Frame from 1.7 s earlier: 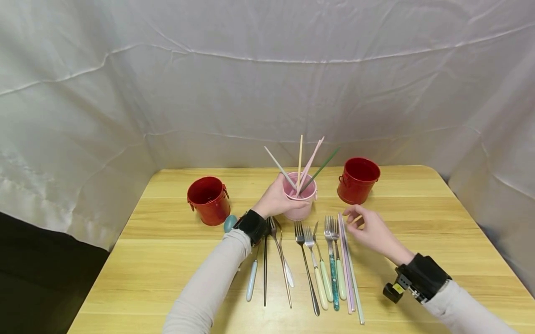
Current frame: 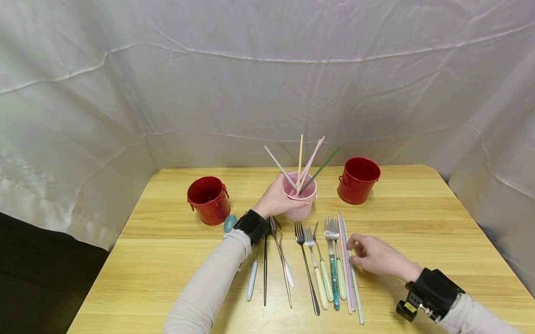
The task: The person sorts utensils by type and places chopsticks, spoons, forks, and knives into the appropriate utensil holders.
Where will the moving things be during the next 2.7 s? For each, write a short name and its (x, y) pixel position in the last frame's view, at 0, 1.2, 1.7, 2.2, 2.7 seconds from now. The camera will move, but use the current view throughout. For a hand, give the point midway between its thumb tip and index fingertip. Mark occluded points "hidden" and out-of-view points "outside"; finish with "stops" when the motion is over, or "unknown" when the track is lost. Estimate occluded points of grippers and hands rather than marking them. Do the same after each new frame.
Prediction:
pale green chopstick: (352, 270) (362, 268) (368, 269) (367, 259) (364, 238)
right hand: (350, 255) (353, 254) (357, 247) (355, 238) (354, 221)

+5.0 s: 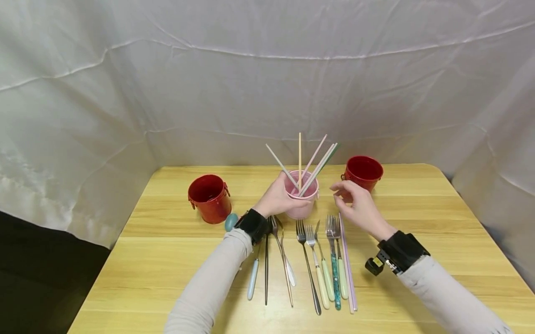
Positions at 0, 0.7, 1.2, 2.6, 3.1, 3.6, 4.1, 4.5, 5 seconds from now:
purple chopstick: (348, 262) (348, 262) (348, 260) (366, 258) (370, 239) (364, 225) (352, 200) (346, 171) (336, 151)
pink chopstick: (346, 265) (346, 265) (346, 265) (366, 264) stops
right hand: (336, 193) (349, 239) (349, 256) (364, 254) (366, 235) (359, 221) (348, 200) (340, 176) (330, 155)

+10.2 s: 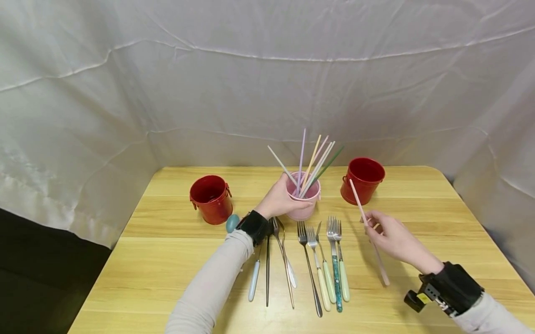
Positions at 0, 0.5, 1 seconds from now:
pink chopstick: (369, 233) (360, 213) (352, 168)
right hand: (363, 226) (356, 209) (348, 172)

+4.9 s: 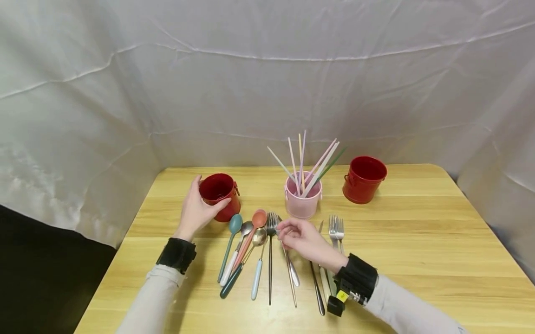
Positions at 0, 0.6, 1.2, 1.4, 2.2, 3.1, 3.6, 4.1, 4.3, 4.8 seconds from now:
red metal bucket: (220, 198) (237, 195) (237, 195) (237, 195) (238, 194) (247, 194) stops
teal spoon: (229, 246) (229, 246) (229, 246) (229, 246) (226, 248) (216, 239) (207, 193) (220, 163) (232, 161) (251, 175)
left hand: (216, 187) (233, 184) (222, 223) (225, 243) (227, 251) (218, 240) (210, 197) (223, 169) (234, 167) (236, 179)
right hand: (281, 234) (267, 205) (245, 190) (241, 189) (237, 189) (246, 189) stops

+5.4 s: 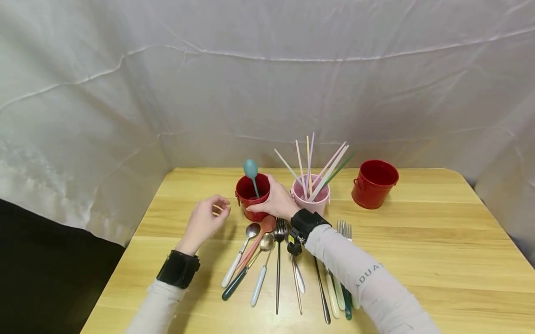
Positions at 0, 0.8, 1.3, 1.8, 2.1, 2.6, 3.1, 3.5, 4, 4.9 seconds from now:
steel spoon with white handle: (240, 253) (240, 253) (240, 254) (236, 256) (230, 259) (218, 264) (209, 245) (207, 218) (220, 177) (250, 171)
left hand: (231, 208) (244, 247) (246, 249) (242, 252) (237, 257) (230, 259) (218, 242) (215, 216) (224, 174) (243, 173)

